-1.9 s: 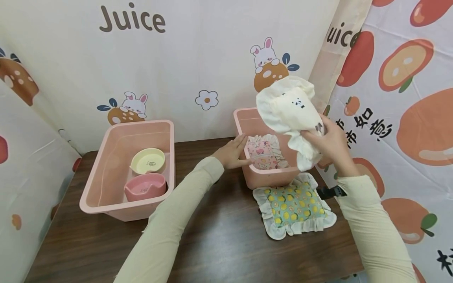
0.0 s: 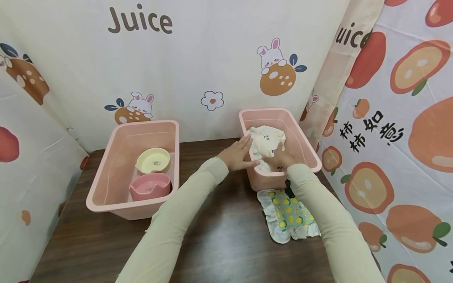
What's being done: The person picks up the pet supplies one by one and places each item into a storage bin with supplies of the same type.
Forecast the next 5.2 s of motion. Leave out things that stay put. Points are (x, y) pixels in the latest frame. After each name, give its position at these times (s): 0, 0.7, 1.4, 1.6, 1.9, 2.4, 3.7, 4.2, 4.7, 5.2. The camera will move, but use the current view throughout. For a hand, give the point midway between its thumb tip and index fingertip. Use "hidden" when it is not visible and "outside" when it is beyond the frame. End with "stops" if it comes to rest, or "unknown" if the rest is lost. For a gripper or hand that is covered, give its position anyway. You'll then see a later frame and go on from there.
right hand: (274, 149) (264, 154) (264, 155) (263, 154) (263, 153) (265, 146) (299, 186) (302, 201) (300, 212) (294, 211)

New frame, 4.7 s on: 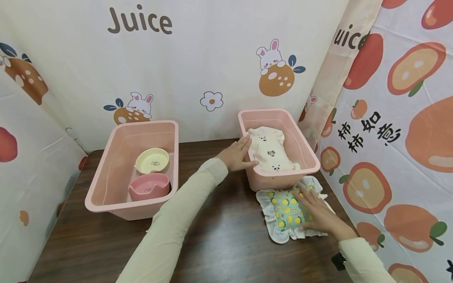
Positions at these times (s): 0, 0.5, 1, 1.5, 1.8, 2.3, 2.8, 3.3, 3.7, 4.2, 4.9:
green lemon-print ruffled pillow: (295, 209) (295, 209) (294, 209) (295, 211) (298, 214) (302, 215) (307, 209) (317, 190) (314, 168) (307, 139) (287, 125)
right hand: (298, 212) (292, 211) (292, 210) (294, 212) (297, 214) (303, 215) (312, 208) (321, 189) (320, 168) (308, 134) (289, 116)

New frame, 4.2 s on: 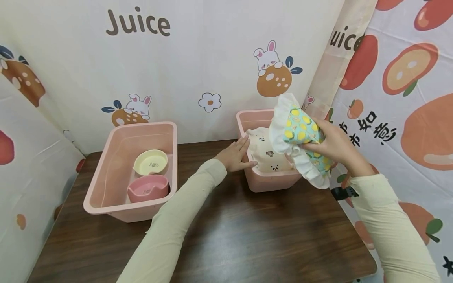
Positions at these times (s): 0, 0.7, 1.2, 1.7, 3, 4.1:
green lemon-print ruffled pillow: (305, 138) (285, 125) (277, 135) (270, 143) stops
right hand: (305, 134) (286, 116) (280, 129) (273, 133) (271, 147) (273, 135)

